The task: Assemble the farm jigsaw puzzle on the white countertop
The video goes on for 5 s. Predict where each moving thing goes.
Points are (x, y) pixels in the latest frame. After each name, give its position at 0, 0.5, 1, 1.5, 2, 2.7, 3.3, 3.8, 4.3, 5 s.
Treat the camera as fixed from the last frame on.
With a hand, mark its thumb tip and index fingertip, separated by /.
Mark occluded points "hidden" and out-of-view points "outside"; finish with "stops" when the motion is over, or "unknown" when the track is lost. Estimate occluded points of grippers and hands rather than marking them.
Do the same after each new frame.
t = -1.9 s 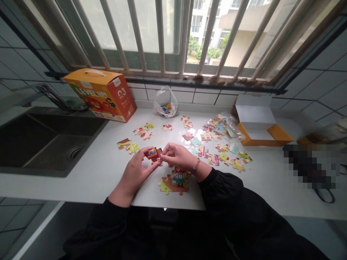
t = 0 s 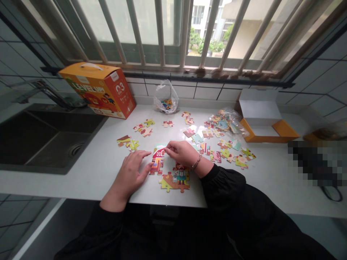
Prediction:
red and orange barn puzzle piece: (156, 167) (156, 166) (156, 166) (156, 165) (156, 164) (156, 164) (156, 165) (157, 163) (158, 165) (166, 159)
left hand: (151, 164)/(152, 155) (153, 166)/(153, 168) (159, 175)/(149, 166) (158, 174)/(150, 168) (157, 170)/(149, 168) (157, 170)/(151, 166) (154, 174)/(150, 168) (153, 169)/(150, 167) (153, 172)/(150, 169) (165, 166)/(163, 163)
right hand: (165, 150)/(167, 152) (165, 150)/(167, 152) (165, 152)/(166, 153) (162, 162)/(161, 160) (162, 160)/(162, 160) (166, 158)/(161, 159) (166, 158)/(160, 159) (166, 158)/(161, 159) (167, 156)/(161, 155) (173, 153)/(171, 154)

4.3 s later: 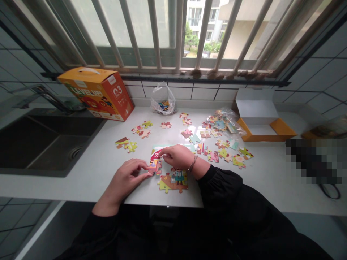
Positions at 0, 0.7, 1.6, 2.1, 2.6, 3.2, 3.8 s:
red and orange barn puzzle piece: (155, 166) (164, 160) (165, 165) stops
left hand: (151, 174)/(147, 170) (163, 167)/(161, 164) (163, 173)/(162, 172) (165, 175)/(165, 173) stops
right hand: (164, 157)/(159, 156) (171, 154)/(169, 155) (170, 172)/(171, 165) (170, 173)/(171, 165) (190, 134)/(193, 131) (201, 128)/(200, 123) (199, 127)/(201, 126)

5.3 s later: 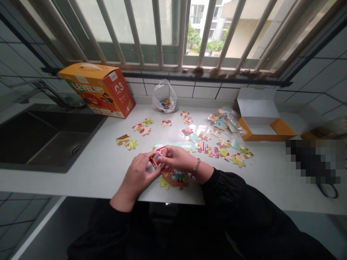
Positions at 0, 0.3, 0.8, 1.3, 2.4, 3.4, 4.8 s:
left hand: (160, 166)/(157, 154) (155, 172)/(158, 158) (157, 172)/(161, 161) (158, 172)/(163, 164) (157, 172)/(162, 164) (159, 171)/(161, 164) (160, 171)/(159, 160)
right hand: (156, 159)/(162, 162) (163, 147)/(168, 152) (162, 148)/(167, 153) (162, 150)/(166, 154) (162, 152)/(166, 156) (162, 153)/(166, 156) (161, 153)/(167, 158)

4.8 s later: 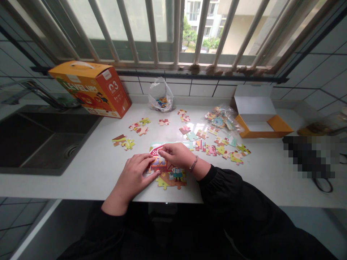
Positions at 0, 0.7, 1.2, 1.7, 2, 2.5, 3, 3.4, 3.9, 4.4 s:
right hand: (159, 153)/(164, 158) (157, 161)/(167, 165) (188, 130)/(191, 135) (183, 136)/(186, 141) (183, 136)/(184, 140) (180, 139)/(183, 144) (177, 142)/(180, 146) (194, 129)/(195, 133) (198, 145)/(200, 139) (197, 149)/(199, 141)

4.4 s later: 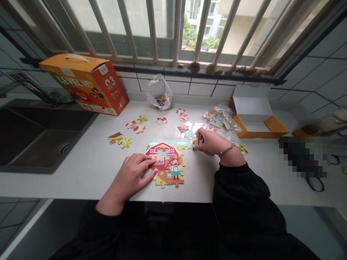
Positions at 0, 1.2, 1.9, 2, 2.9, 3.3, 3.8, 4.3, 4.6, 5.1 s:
red and white striped puzzle piece: (199, 142) (160, 152) stops
yellow-green puzzle piece: (125, 142) (125, 142) (125, 142) (125, 142) (125, 142) (125, 142) (125, 142) (126, 142) (126, 142) (137, 142)
left hand: (154, 170)/(156, 163) (154, 171)/(156, 164) (156, 170)/(159, 159) (156, 170)/(158, 159) (168, 193)/(170, 167) (168, 186)/(170, 164) (165, 180)/(168, 161) (130, 145)/(125, 140) (131, 145)/(124, 139) (142, 137)/(133, 137)
right hand: (195, 149)/(197, 140) (163, 152)/(158, 149) (160, 156)/(163, 152) (160, 156)/(162, 153) (196, 129)/(193, 130) (189, 133)/(191, 130) (193, 134)/(194, 132) (193, 131)/(193, 130) (193, 131)/(193, 130) (189, 129)/(187, 129)

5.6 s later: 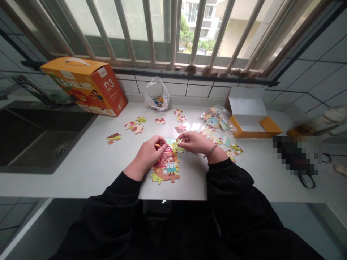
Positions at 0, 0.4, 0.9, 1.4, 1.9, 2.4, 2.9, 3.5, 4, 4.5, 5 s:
partly assembled farm puzzle: (161, 159) (161, 159) (161, 159) (161, 159) (161, 159) (161, 159) (161, 159) (161, 159) (161, 159) (156, 158) (146, 158)
light teal sky puzzle piece: hidden hidden hidden (193, 133) (192, 134) (190, 134) (188, 141) stops
left hand: (169, 146)/(166, 146) (170, 153)/(171, 152) (172, 155)/(174, 151) (178, 165)/(180, 155) (177, 164)/(179, 156) (178, 165)/(181, 160) (178, 165)/(181, 160) (178, 165)/(181, 160) (177, 164)/(179, 160) (172, 162)/(173, 161) (162, 159)/(163, 160)
right hand: (177, 145)/(178, 144) (181, 149)/(182, 144) (182, 150)/(182, 144) (196, 130)/(197, 130) (190, 138)/(195, 134) (195, 132)/(191, 130) (191, 141)/(191, 138) (190, 140)/(192, 138) (200, 131)/(201, 133) (220, 140)/(226, 141) (214, 138)/(220, 136)

